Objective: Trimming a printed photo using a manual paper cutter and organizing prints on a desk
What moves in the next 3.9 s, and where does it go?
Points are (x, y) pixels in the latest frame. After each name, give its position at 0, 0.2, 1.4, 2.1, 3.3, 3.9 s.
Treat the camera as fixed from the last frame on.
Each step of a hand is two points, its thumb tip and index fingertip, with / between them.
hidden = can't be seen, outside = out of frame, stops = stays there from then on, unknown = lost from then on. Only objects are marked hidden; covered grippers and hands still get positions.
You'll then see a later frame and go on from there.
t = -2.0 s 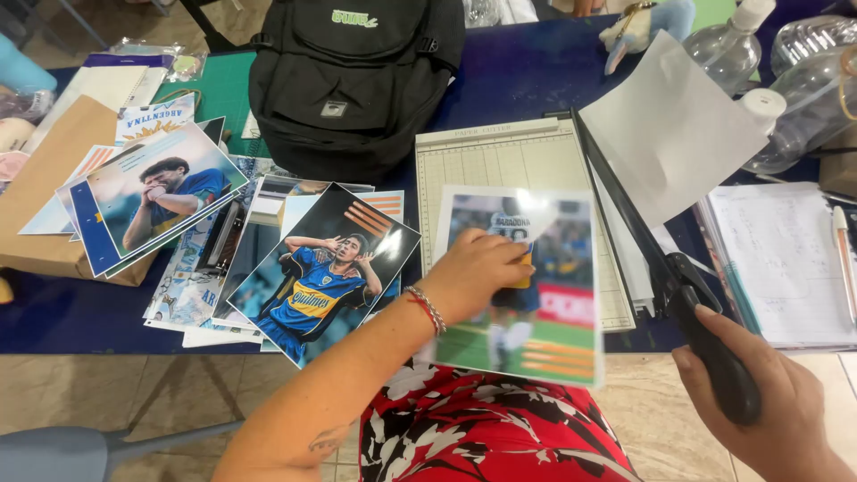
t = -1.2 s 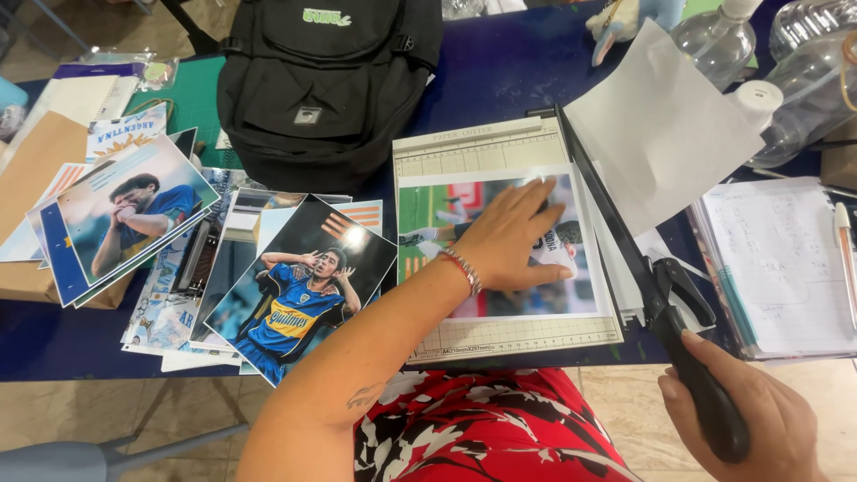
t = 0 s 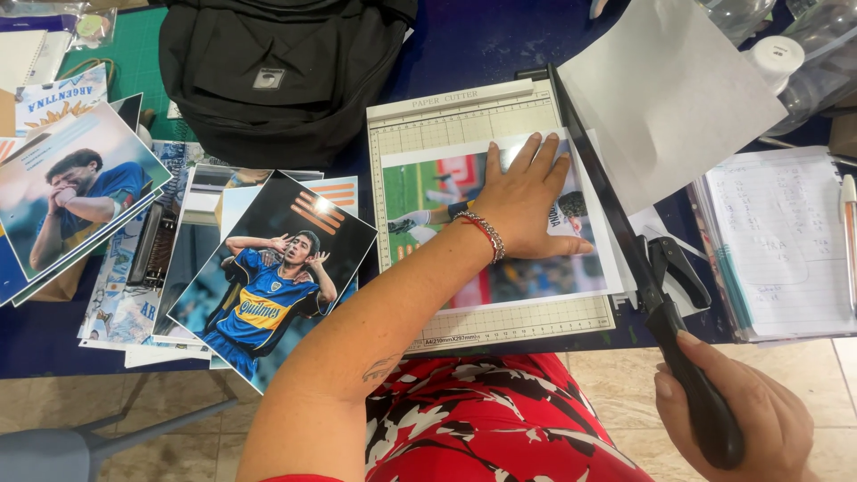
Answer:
paper cutter blade arm with black handle: (643, 274) (642, 274) (639, 273) (638, 272) (618, 273) (609, 260)
left hand: (593, 251)/(566, 157) (593, 250)/(567, 156) (592, 252)/(566, 156) (590, 278)/(564, 156) stops
right hand: (666, 367)/(698, 342) (665, 368)/(698, 341) (665, 369)/(697, 345) (665, 370)/(691, 349) (627, 395)/(656, 362) (615, 388)/(643, 357)

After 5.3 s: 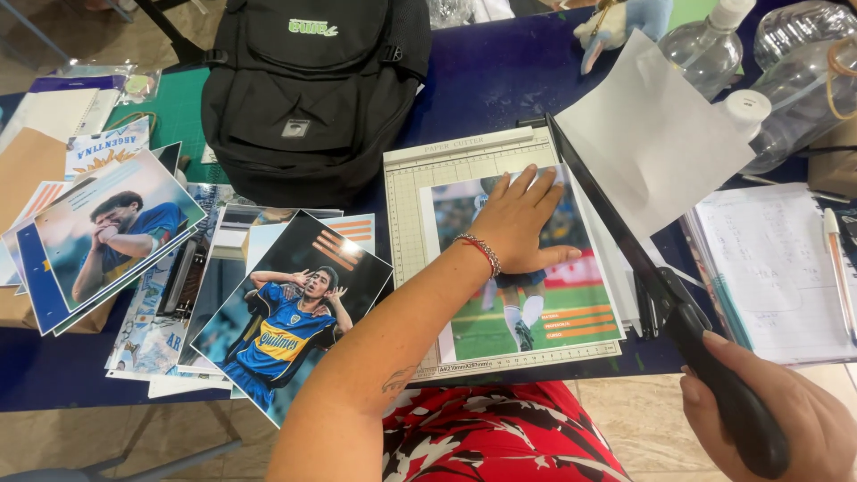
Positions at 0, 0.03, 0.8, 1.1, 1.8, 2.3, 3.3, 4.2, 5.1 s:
left hand: (580, 253)/(562, 183) (580, 254)/(561, 183) (578, 247)/(558, 177) (578, 246)/(557, 178) (576, 244)/(557, 178) (579, 256)/(559, 178) (589, 282)/(560, 180) stops
right hand: (690, 378)/(717, 341) (690, 378)/(717, 342) (687, 382)/(714, 349) (686, 381)/(714, 345) (681, 385)/(711, 352) (681, 383)/(711, 352) (682, 386)/(708, 352) (680, 385)/(709, 351) (675, 396)/(704, 363)

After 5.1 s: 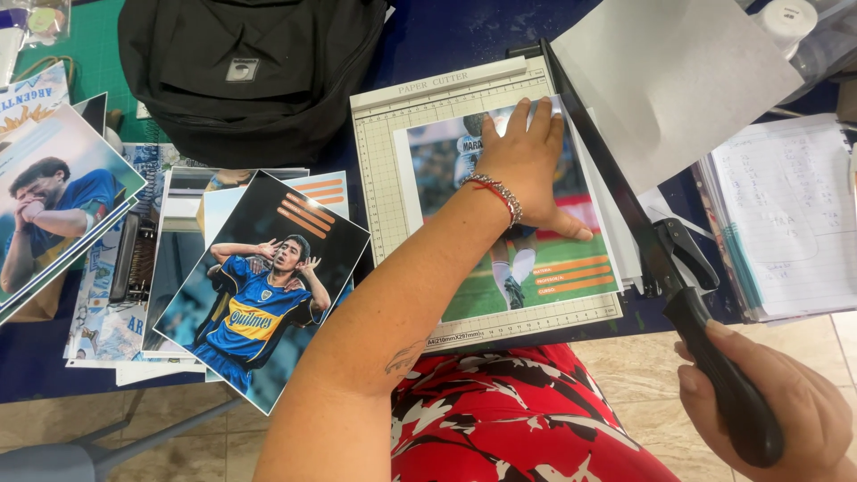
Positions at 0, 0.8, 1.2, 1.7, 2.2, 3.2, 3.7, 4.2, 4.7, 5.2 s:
Maradona number 10 photo print: (505, 210) (502, 210) (506, 207) (504, 205) (505, 205) (504, 204) (500, 202) (507, 210) (512, 267) (583, 301)
paper cutter blade arm with black handle: (657, 254) (640, 257) (634, 254) (629, 249) (628, 248) (625, 248) (614, 241) (656, 257) (663, 253) (660, 250)
left hand: (593, 240)/(559, 116) (590, 245)/(560, 112) (593, 242)/(561, 112) (592, 244)/(561, 113) (592, 244)/(560, 113) (593, 243)/(562, 111) (592, 244)/(561, 111) (592, 234)/(561, 119) (547, 290)/(528, 216) (574, 357)/(543, 273)
right hand: (686, 364)/(722, 330) (662, 381)/(696, 344) (653, 384)/(685, 345) (647, 385)/(678, 345) (646, 382)/(674, 343) (641, 380)/(666, 342) (624, 381)/(647, 347) (672, 382)/(719, 331) (683, 364)/(729, 313) (681, 353)/(720, 306)

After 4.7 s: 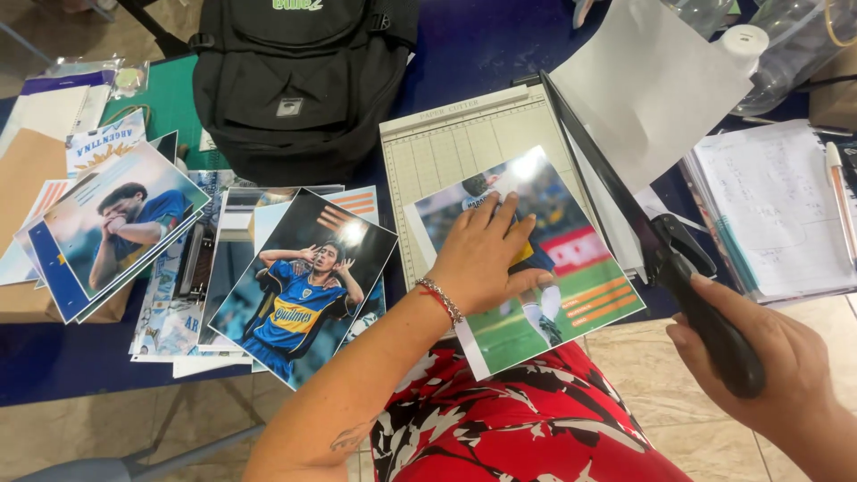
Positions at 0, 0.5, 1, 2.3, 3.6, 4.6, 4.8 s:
Maradona number 10 photo print: (520, 261) (584, 286) (508, 287) (527, 217) stops
paper cutter blade arm with black handle: (648, 237) (645, 234) (644, 235) (655, 220) (650, 231) stops
left hand: (551, 278)/(531, 217) (578, 335)/(548, 266) (510, 371)/(487, 299) (583, 216)/(554, 130) (586, 213)/(558, 125) (595, 248)/(563, 145) (594, 248)/(563, 146)
right hand: (676, 335)/(708, 283) (674, 327)/(700, 278) (669, 324)/(700, 280) (696, 311)/(709, 272) (676, 319)/(699, 285) (684, 312)/(703, 277) (684, 313)/(702, 279)

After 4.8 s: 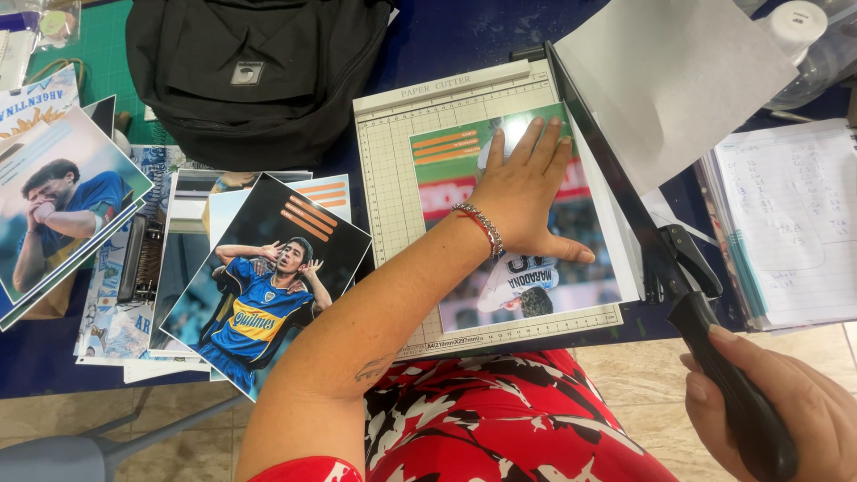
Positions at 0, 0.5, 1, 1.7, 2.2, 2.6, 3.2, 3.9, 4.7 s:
paper cutter blade arm with black handle: (667, 265) (676, 262) (673, 264) (661, 262) (634, 256) (609, 251) (640, 247) (635, 228) (623, 224)
right hand: (694, 368)/(719, 332) (690, 368)/(720, 335) (690, 368)/(719, 336) (687, 368)/(718, 338) (688, 372)/(717, 336) (688, 371)/(713, 336) (659, 391)/(694, 352) (643, 401)/(670, 356) (625, 389)/(646, 354)

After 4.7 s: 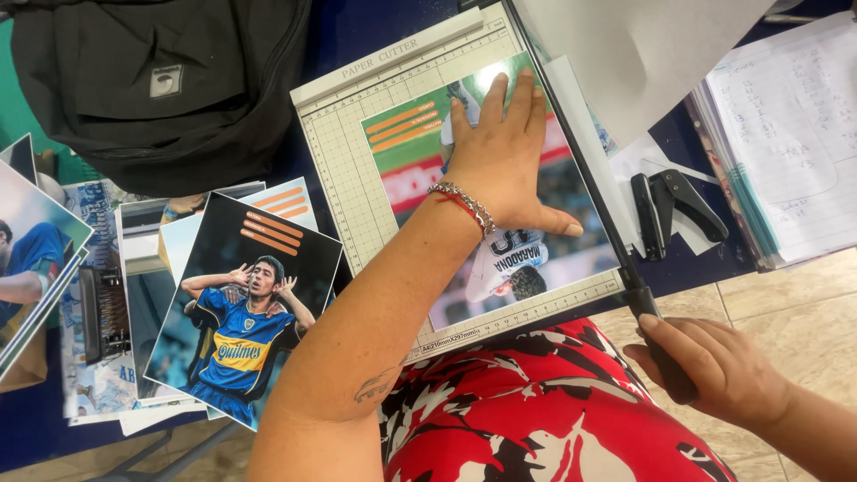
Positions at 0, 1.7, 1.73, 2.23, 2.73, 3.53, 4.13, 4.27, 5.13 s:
Maradona number 10 photo print: (487, 191) outside outside (213, 373) (263, 331) (246, 343) (245, 315) (266, 252) (416, 232)
paper cutter blade arm with black handle: (603, 214) outside stops
stack of football prints with ear-cupping player photo: (244, 309) (244, 309) (244, 309) (244, 309) (244, 309) (191, 275) (193, 304) (199, 237) (410, 227)
left hand: (581, 237)/(537, 94) outside outside (322, 320)/(296, 266) (238, 348)/(172, 317) (185, 348)/(149, 319) (147, 406)/(105, 349) (136, 391)/(134, 336) (328, 301)/(319, 263)

